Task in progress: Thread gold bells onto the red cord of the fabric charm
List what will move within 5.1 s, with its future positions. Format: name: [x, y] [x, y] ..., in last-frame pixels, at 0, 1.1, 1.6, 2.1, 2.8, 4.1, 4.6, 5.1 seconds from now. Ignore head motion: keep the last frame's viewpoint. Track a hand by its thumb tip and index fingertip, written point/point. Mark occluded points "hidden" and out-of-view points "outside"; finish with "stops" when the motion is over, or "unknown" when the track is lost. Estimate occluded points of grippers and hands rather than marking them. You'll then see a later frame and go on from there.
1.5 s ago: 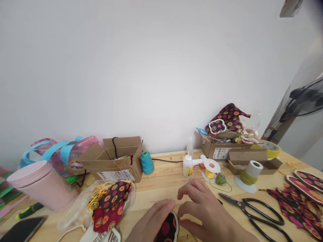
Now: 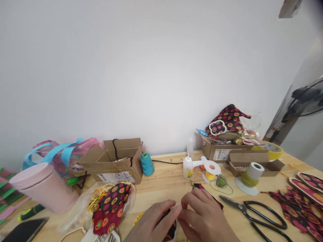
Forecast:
patterned fabric charm with white edging: [170, 229] [167, 229] [165, 235] [163, 239] outside stops
red cord: hidden [184, 226] [179, 225] [185, 225] [196, 213] hidden hidden [187, 195]
left hand: [172, 240]/[180, 208] outside/[174, 205] unknown
right hand: [182, 210]/[181, 217] [202, 220]/[198, 220] [188, 234]/[188, 237] [203, 229]/[204, 237] [201, 209]/[201, 211] unknown

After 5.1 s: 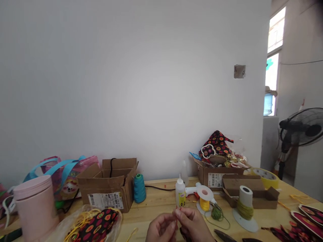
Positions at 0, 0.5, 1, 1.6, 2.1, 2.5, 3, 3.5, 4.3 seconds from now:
red cord: [176, 220] [174, 239] [165, 231] [162, 228] [167, 231] [164, 237] [161, 241] outside [155, 217]
left hand: [176, 220]/[177, 219] [173, 217]/[179, 218] [164, 211]/[164, 213] [166, 205]/[170, 206] [165, 201]/[173, 198] [175, 213]/[178, 227] [174, 214]/[176, 230] [173, 214]/[176, 230] [164, 222]/outside
right hand: [176, 210]/[176, 223] [170, 225]/[170, 238] [178, 210]/[173, 210] [165, 209]/[161, 218] [169, 208]/[166, 220] [172, 203]/[171, 218] [172, 206]/[170, 217] [172, 208]/[171, 224] [148, 226]/[146, 227]

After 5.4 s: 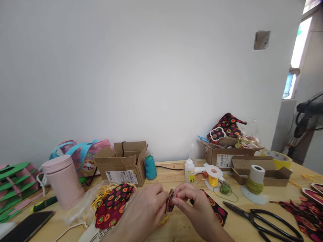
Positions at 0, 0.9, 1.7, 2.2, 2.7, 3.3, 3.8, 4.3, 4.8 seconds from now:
patterned fabric charm with white edging: [170, 202] [170, 225] [178, 224] [177, 218] [177, 221] [177, 218] [180, 219] [174, 217] [173, 216]
red cord: [172, 196] [169, 202] [171, 192] [172, 190] [173, 192] [175, 195] [181, 196] [181, 197] [183, 195]
left hand: [167, 200]/[168, 208] [173, 201]/[173, 205] [174, 198]/[171, 205] [174, 195]/[174, 198] [175, 196]/[176, 199] [174, 194]/[174, 202] [170, 198]/[171, 199] [175, 201]/[164, 204] [176, 200]/[164, 194]
right hand: [173, 198]/[174, 208] [172, 189]/[174, 199] [172, 201]/[177, 193] [176, 202]/[173, 198] [180, 199]/[177, 207] [180, 193]/[179, 201] [186, 190]/[185, 199] [186, 192]/[183, 200] [188, 189]/[187, 195]

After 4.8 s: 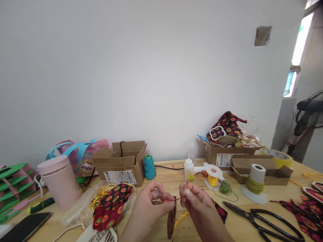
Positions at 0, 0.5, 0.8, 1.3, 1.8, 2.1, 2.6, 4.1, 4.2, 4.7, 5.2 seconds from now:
patterned fabric charm with white edging: [172, 218] [167, 233] [181, 233] [183, 240] [189, 240] [189, 229] stops
red cord: [181, 196] [187, 200] [185, 197] [183, 200] [187, 206] [184, 206] [170, 195] [167, 200] [168, 199] [167, 200] [173, 190]
gold bell: hidden hidden hidden hidden hidden hidden hidden hidden hidden [90, 178] [160, 192]
left hand: [175, 201]/[162, 195] [176, 215]/[169, 204] [183, 229]/[177, 206] [183, 228]/[179, 207] [185, 239]/[185, 217] [177, 205]/[177, 193] [168, 193]/[169, 195] [95, 201]/[100, 195] [94, 201]/[101, 198] [97, 181]/[95, 174] [160, 187]/[164, 184]
right hand: [187, 190]/[186, 196] [207, 176]/[203, 177] [194, 167]/[192, 173] [186, 165]/[184, 173] [186, 171]/[187, 177] [176, 186]/[181, 194] [171, 194]/[173, 206] [167, 198]/[168, 205] [167, 199]/[168, 206] [167, 198]/[167, 205] [174, 189]/[172, 198]

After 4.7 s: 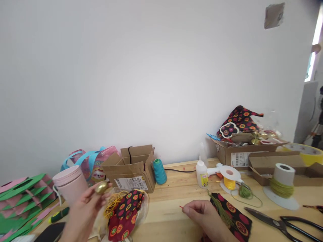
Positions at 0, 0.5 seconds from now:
red cord: [182, 208] [188, 197]
gold bell: [101, 188] [173, 198]
left hand: [108, 190]/[106, 183] [173, 194]/[177, 190]
right hand: [181, 206]/[182, 213] [188, 196]/[187, 205]

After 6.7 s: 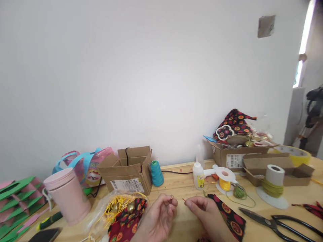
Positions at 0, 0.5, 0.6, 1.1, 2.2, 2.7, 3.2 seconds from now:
red cord: [184, 200] [186, 204] [185, 205] [184, 203] [181, 208] [183, 203] [182, 204]
left hand: [171, 198]/[171, 198] [187, 204]/[188, 201] [186, 204]/[186, 206] [184, 202]/[185, 204] [182, 208]/[180, 194] [185, 207]/[187, 204] [184, 205]/[185, 204]
right hand: [185, 202]/[184, 210] [183, 203]/[182, 211] [182, 205]/[182, 215] [184, 205]/[180, 205] [185, 211]/[179, 209] [186, 206]/[183, 208] [186, 206]/[182, 206]

